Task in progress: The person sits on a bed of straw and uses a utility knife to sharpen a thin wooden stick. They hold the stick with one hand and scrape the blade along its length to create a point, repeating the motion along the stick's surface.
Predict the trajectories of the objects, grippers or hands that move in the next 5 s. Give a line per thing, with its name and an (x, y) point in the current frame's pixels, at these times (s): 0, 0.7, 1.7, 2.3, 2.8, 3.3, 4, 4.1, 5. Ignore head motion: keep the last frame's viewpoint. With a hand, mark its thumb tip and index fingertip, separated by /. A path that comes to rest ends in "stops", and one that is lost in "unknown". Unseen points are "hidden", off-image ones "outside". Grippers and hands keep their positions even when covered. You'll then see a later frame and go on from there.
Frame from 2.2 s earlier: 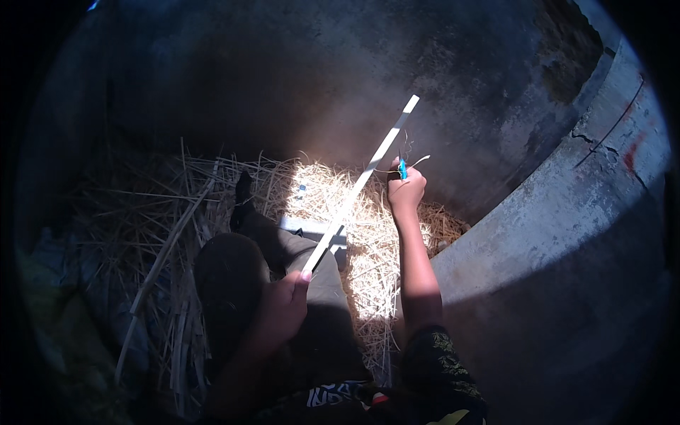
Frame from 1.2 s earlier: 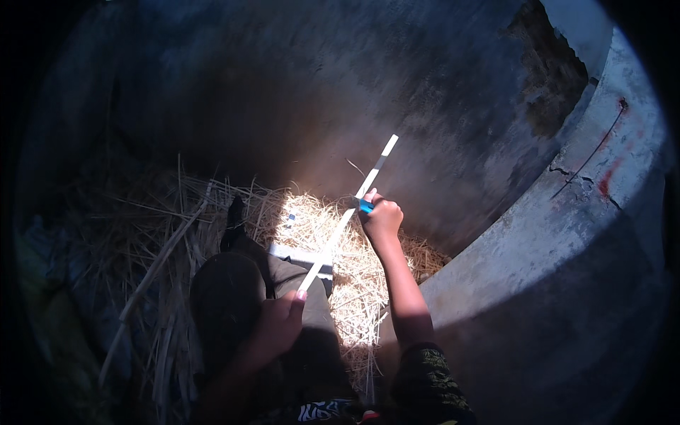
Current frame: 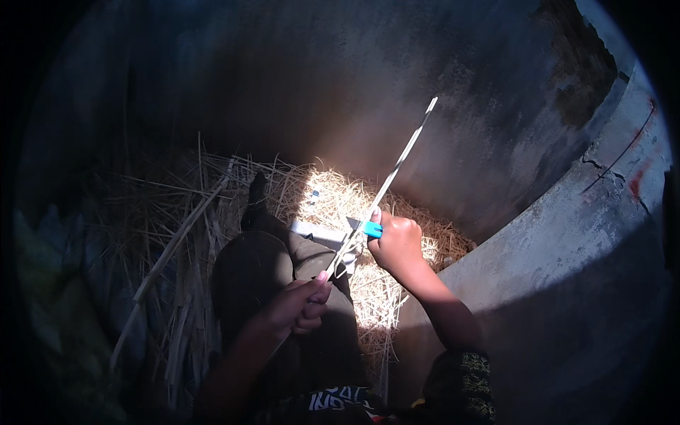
thin wooden stick: (354, 238) (336, 229) (305, 179) (286, 182) (295, 192) (288, 187) (301, 194) (301, 194) (317, 211)
blue utility knife: (374, 229) (463, 146) (325, 210) (321, 218) (332, 223) (399, 210) (338, 199) stops
left hand: (321, 272)/(310, 301) (300, 285)/(298, 311) (320, 215)/(312, 206) (293, 212)/(289, 215) (299, 220)/(296, 225) (290, 221)/(288, 221) (293, 218)/(295, 217) (293, 218)/(295, 217) (305, 231)/(311, 235)
right hand: (372, 217)/(380, 228) (459, 153)/(460, 159) (324, 211)/(332, 210) (319, 226)/(328, 220) (332, 230)/(341, 222) (398, 213)/(404, 209) (337, 202)/(333, 196) (332, 202)/(329, 196) (335, 205)/(339, 201)

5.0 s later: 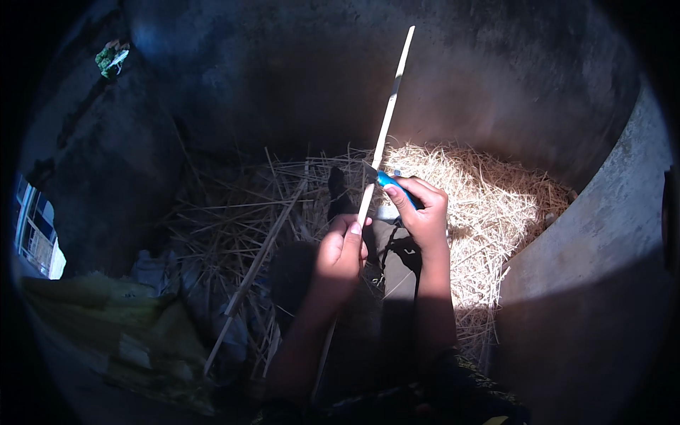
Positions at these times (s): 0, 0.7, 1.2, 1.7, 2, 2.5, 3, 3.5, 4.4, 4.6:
thin wooden stick: (367, 200) (387, 208) (366, 208) (367, 212) (398, 214) (457, 220) (477, 227) (475, 230) (462, 230) (463, 209)
blue utility knife: (390, 184) (413, 183) (381, 193) (386, 199) (420, 192) (499, 152) (534, 118) (528, 100) (514, 111) (473, 222)
left hand: (357, 225)/(367, 227) (378, 249)/(379, 248) (359, 221)/(373, 235) (363, 230)/(368, 244) (390, 253)/(393, 264) (426, 280)/(425, 289) (434, 293)/(430, 306) (437, 297)/(433, 314) (432, 290)/(432, 304) (429, 287)/(429, 298)
right hand: (386, 189)/(393, 183) (418, 173)/(396, 177) (389, 189)/(386, 204) (398, 188)/(396, 205) (438, 170)/(434, 181) (511, 144)/(509, 162) (542, 118)/(535, 137) (538, 105)/(531, 123) (526, 110)/(527, 129) (491, 189)/(501, 209)

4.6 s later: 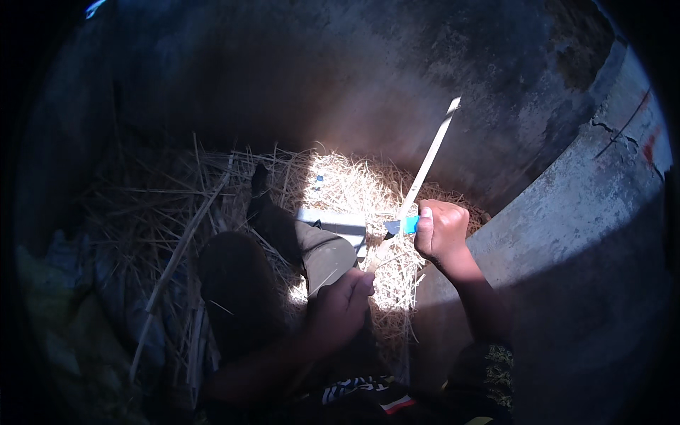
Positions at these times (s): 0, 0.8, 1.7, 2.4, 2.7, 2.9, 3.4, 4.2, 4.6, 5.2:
thin wooden stick: (404, 212) (419, 235) (402, 234) (379, 231) (379, 237) (376, 234) (381, 235) (372, 223) (376, 223) (401, 238)
blue utility knife: (410, 225) (472, 192) (478, 148) (417, 248) (417, 255) (427, 256) (384, 255) (425, 110) (451, 122) (466, 125)
left hand: (370, 280)/(368, 292) (384, 286)/(381, 307) (370, 281)/(370, 299) (361, 268)/(356, 274) (358, 267)/(355, 277) (356, 262)/(359, 274) (364, 275)/(360, 280) (348, 269)/(347, 277) (354, 269)/(351, 283) (372, 286)/(368, 302)
right hand: (431, 198)/(435, 217) (480, 191)/(463, 201) (484, 150)/(469, 160) (381, 243)/(379, 243) (385, 248)/(376, 251) (404, 243)/(387, 246) (382, 234)/(380, 247) (430, 108)/(424, 126) (452, 117)/(447, 131) (472, 132)/(469, 143)

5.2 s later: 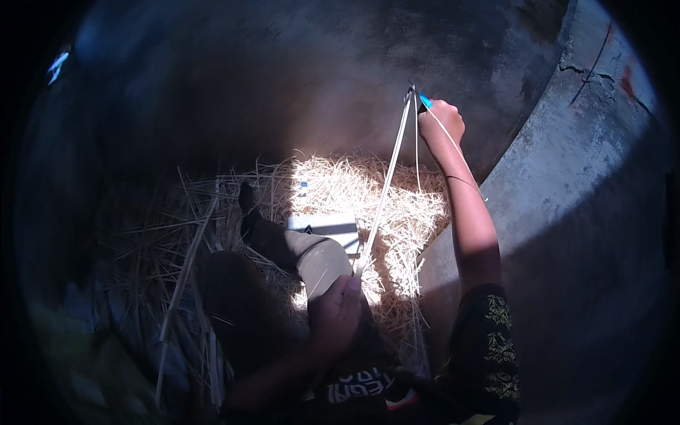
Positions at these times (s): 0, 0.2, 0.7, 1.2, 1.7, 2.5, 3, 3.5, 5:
thin wooden stick: (374, 229) (320, 207) (279, 174) (266, 188) (252, 185) (255, 185) (258, 185) (246, 187) (242, 169)
blue utility knife: (425, 102) (424, 112) (298, 189) (312, 205) (298, 212) (324, 201) (300, 213) (300, 203) (265, 202)
left hand: (353, 283)/(353, 298) (314, 261)/(317, 266) (291, 194)/(291, 204) (290, 208)/(285, 200) (265, 203)/(267, 203) (270, 207)/(272, 199) (272, 201)/(278, 208) (244, 196)/(263, 204) (255, 200)/(263, 207)
right hand: (432, 108)/(433, 120) (425, 119)/(431, 124) (299, 195)/(302, 180) (306, 213)/(309, 195) (300, 227)/(306, 218) (343, 210)/(334, 215) (318, 225)/(309, 220) (314, 219)/(313, 217) (291, 214)/(283, 209)

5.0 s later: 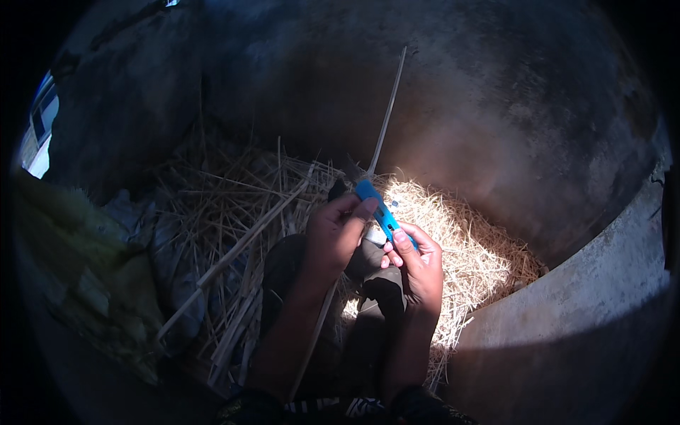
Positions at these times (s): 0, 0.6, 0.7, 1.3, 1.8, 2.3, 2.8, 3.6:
thin wooden stick: (371, 171) (365, 173) (361, 172) (351, 166) (351, 182) (361, 190) (360, 191) (368, 193)
blue utility knife: (379, 210) (377, 212) (378, 212) (388, 219) (412, 210) (466, 203) (446, 205) (393, 209)
left hand: (374, 205)/(376, 215) (370, 205)/(373, 208) (369, 202)/(371, 204) (355, 192)/(360, 198) (353, 191)/(363, 197) (341, 188)/(369, 195) (377, 215)/(378, 200) (375, 209)/(380, 208)
right hand: (398, 232)/(390, 223) (392, 233)/(386, 228) (395, 232)/(389, 224) (404, 242)/(400, 233) (425, 236)/(420, 230) (474, 234)/(463, 235) (452, 236)/(445, 232) (404, 234)/(405, 226)

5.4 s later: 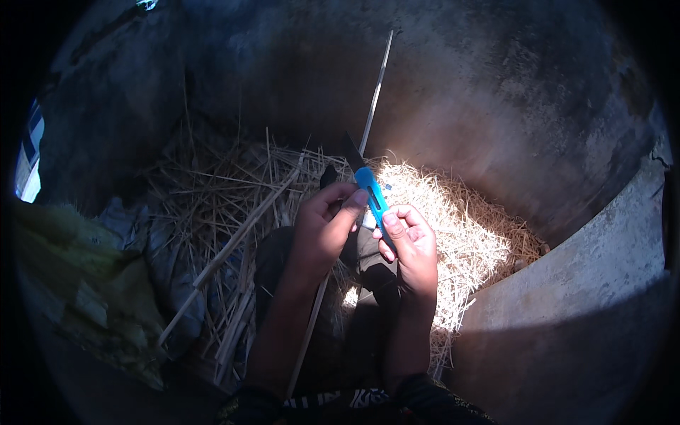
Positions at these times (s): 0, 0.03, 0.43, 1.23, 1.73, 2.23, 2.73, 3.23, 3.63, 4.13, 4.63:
thin wooden stick: (360, 153) (361, 152) (368, 146) (356, 174) (360, 178) (360, 163) (371, 186) (396, 196) (407, 208) (418, 211) (455, 227)
blue utility knife: (373, 195) (374, 196) (377, 200) (387, 193) (387, 198) (369, 211) (422, 193) (433, 203) (421, 209) (443, 198) (515, 155)
left hand: (365, 195)/(367, 195) (365, 195)/(368, 195) (368, 200)/(371, 200) (368, 201)/(370, 195) (373, 202)/(377, 197) (368, 199)/(373, 200) (371, 202)/(364, 174) (386, 206)/(397, 216) (402, 220)/(405, 237) (410, 232)/(409, 252) (433, 269)/(425, 279)
right hand: (388, 215)/(386, 214) (387, 216)/(386, 213) (390, 221)/(382, 204) (393, 218)/(393, 221) (388, 218)/(404, 236) (364, 227)/(367, 234) (419, 207)/(413, 199) (411, 194)/(421, 210) (404, 204)/(406, 207) (444, 178)/(445, 183) (517, 160)/(517, 161)

